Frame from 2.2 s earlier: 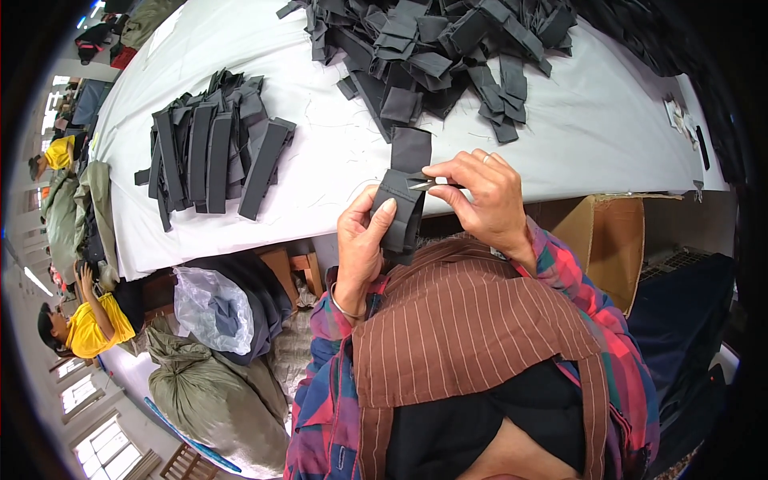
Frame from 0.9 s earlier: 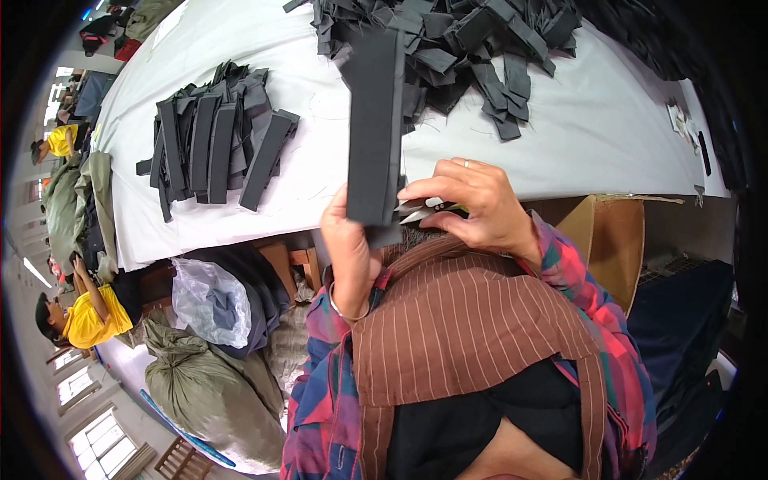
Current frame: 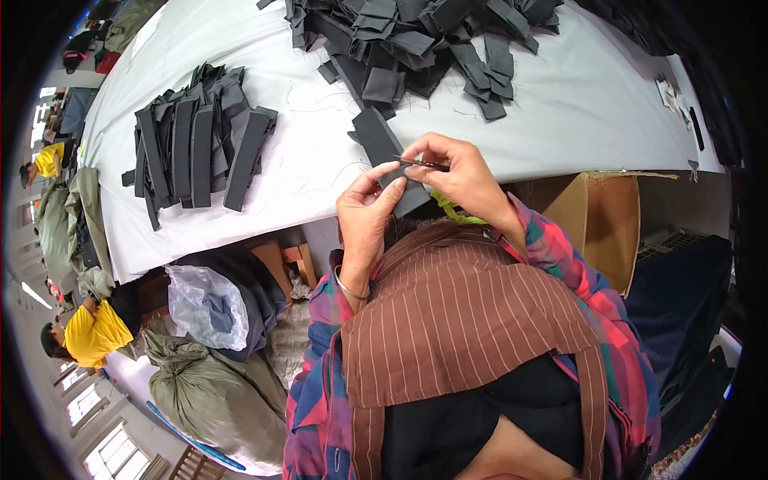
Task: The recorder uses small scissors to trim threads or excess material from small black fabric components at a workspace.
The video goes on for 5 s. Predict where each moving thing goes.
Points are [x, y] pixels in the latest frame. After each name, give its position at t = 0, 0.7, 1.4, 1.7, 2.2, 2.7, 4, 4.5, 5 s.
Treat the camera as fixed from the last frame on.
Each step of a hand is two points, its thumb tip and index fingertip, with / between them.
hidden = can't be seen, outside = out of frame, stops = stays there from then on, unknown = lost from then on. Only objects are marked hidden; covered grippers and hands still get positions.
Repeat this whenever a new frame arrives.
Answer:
small thread snips: [420, 163] [431, 195] [437, 131] [415, 141] [392, 144] [410, 142] [401, 164] [389, 172] [375, 175]
black fabric strip: [389, 160] [385, 158] [391, 200] [392, 200] [393, 200] [396, 198] [381, 192] stops
left hand: [401, 186]/[395, 165] [398, 175]/[390, 155] [369, 160]/[387, 149] [369, 158]/[387, 148] [370, 159]/[387, 148] [360, 148]/[373, 127] [347, 149]/[373, 135] [343, 149]/[368, 125] [339, 153]/[360, 128]
right hand: [409, 175]/[411, 167] [423, 201]/[424, 189] [431, 148]/[422, 121] [421, 148]/[412, 130] [403, 145]/[390, 134] [390, 154]/[385, 135] [404, 169]/[400, 154] [387, 180]/[390, 166] [378, 185]/[376, 171]

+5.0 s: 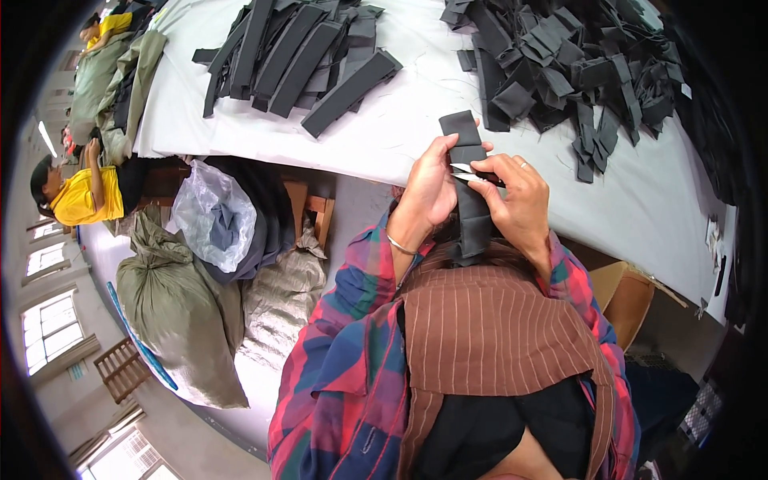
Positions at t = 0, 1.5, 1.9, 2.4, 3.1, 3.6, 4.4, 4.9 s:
small thread snips: [476, 173] [536, 196] [509, 216] [501, 223] [551, 192] [556, 189] [534, 209] [512, 199]
black fabric strip: [469, 188] [470, 191] [455, 182] [461, 187] [491, 181] stops
left hand: [449, 135]/[475, 123] [488, 217]/[505, 191] [431, 175]/[446, 163] [441, 162]/[449, 156] [486, 188]/[475, 157] [477, 192]/[462, 157] [486, 197]/[459, 153] [485, 199]/[457, 157]
right hand: [474, 182]/[479, 169] [504, 214]/[498, 205] [494, 223]/[495, 213] [501, 225]/[501, 213] [545, 206]/[543, 182] [548, 196]/[558, 173] [535, 212]/[541, 206] [515, 203]/[518, 194]

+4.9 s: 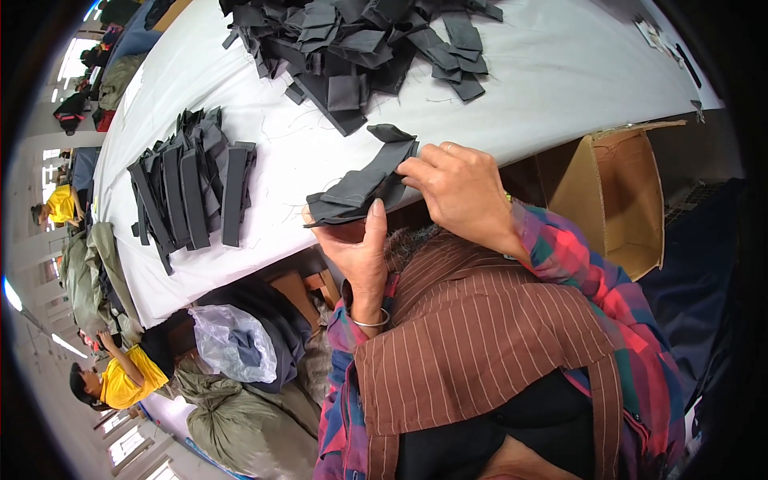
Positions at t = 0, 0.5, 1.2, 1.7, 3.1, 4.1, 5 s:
small thread snips: [407, 180] [397, 183] [395, 180] [386, 186] [396, 187] [410, 186] [427, 205]
black fabric strip: [367, 184] [366, 184] [367, 185] [359, 189] [394, 228] [391, 214] [385, 206]
left hand: [378, 203]/[328, 188] [378, 206]/[332, 186] [381, 205]/[331, 183] [368, 209]/[320, 188] [376, 211]/[368, 187] [378, 209]/[385, 189] [368, 217]/[382, 197]
right hand: [413, 181]/[409, 172] [405, 183]/[408, 178] [400, 182]/[406, 178] [406, 189]/[405, 182] [398, 191]/[393, 182] [395, 199]/[400, 200] [434, 215]/[417, 210]

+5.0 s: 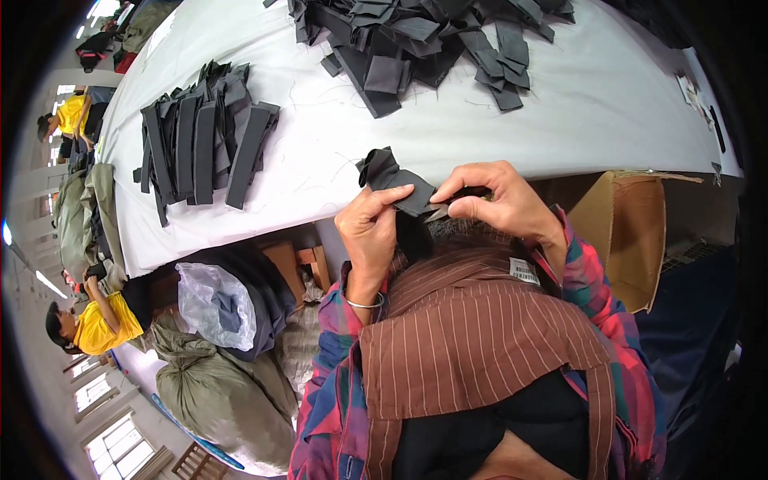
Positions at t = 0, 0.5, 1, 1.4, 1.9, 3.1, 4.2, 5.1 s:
small thread snips: [449, 204] [432, 209] [421, 204] [422, 206] [434, 178] [428, 206] [432, 185] [432, 202]
black fabric strip: [403, 196] [397, 200] [396, 198] [396, 198] [409, 205] [394, 198] [398, 208] [387, 206]
left hand: [384, 204]/[402, 186] [383, 210]/[402, 190] [385, 208]/[401, 192] [385, 210]/[402, 195] [388, 213]/[398, 203] [400, 212]/[380, 178] [406, 220]/[391, 188] [403, 220]/[384, 185]
right hand: [453, 216]/[437, 207] [436, 213]/[432, 204] [429, 208]/[428, 197] [430, 211]/[425, 199] [423, 189]/[422, 172] [416, 221]/[400, 177] [436, 187]/[430, 183] [440, 206]/[437, 194]

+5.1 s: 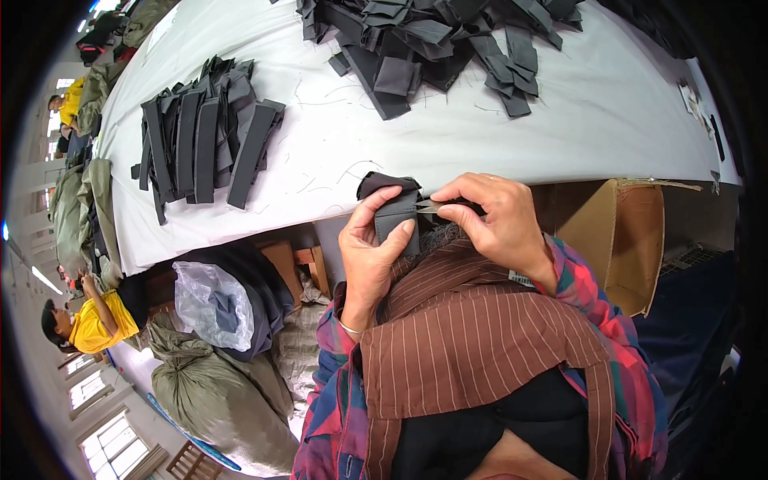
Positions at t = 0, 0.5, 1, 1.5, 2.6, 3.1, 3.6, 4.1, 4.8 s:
small thread snips: [442, 206] [440, 206] [441, 189] [453, 143] [436, 184] [424, 184] [435, 195] [434, 200] [432, 189]
black fabric strip: [395, 209] [396, 209] [408, 213] [420, 191] [424, 206] [420, 206] [402, 211] [402, 214] [418, 218]
left hand: [411, 223]/[392, 187] [412, 225]/[395, 188] [420, 228]/[401, 186] [415, 217]/[406, 179] [410, 199]/[404, 198] [406, 201]/[397, 203] [382, 200]/[389, 211] [386, 200]/[392, 211] [405, 211]/[400, 213]
right hand: [449, 210]/[446, 198] [443, 212]/[443, 200] [428, 194]/[431, 184] [429, 156]/[434, 156] [435, 189]/[434, 177] [436, 189]/[436, 178] [445, 205]/[445, 190] [444, 205]/[441, 193] [433, 195]/[435, 184]

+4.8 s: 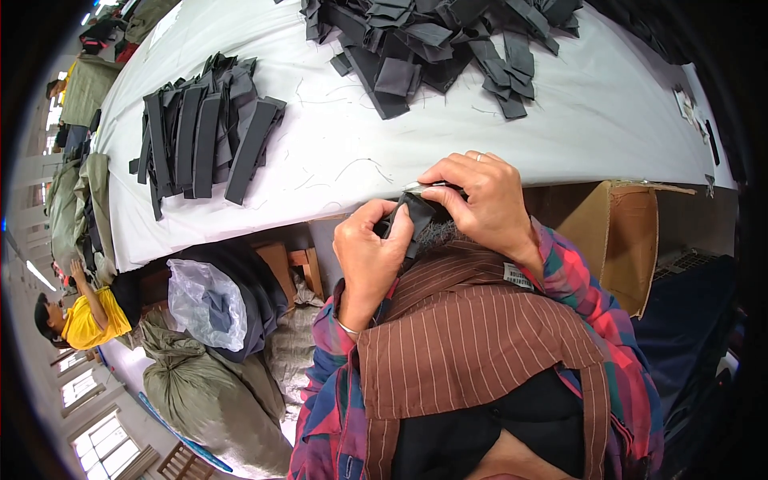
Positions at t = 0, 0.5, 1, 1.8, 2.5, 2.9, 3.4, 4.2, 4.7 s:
small thread snips: [430, 186] [431, 188] [424, 188] [433, 198] [426, 203] [419, 206] [453, 192] [436, 210] [441, 172]
black fabric strip: [415, 216] [417, 217] [409, 212] [390, 177] [397, 186] [390, 175] [394, 179] [391, 177] [397, 181]
left hand: [403, 208]/[397, 211] [404, 210]/[395, 212] [395, 211]/[388, 210] [390, 212]/[383, 196] [400, 213]/[392, 200] [402, 211]/[393, 202] [405, 211]/[394, 203] [391, 201]/[386, 183] [398, 204]/[392, 186]
right hand: [431, 193]/[433, 182] [431, 194]/[437, 185] [432, 191]/[436, 181] [425, 204]/[425, 191] [427, 208]/[433, 200] [426, 210]/[433, 199] [421, 200]/[425, 189] [427, 218]/[423, 202] [441, 179]/[441, 165]

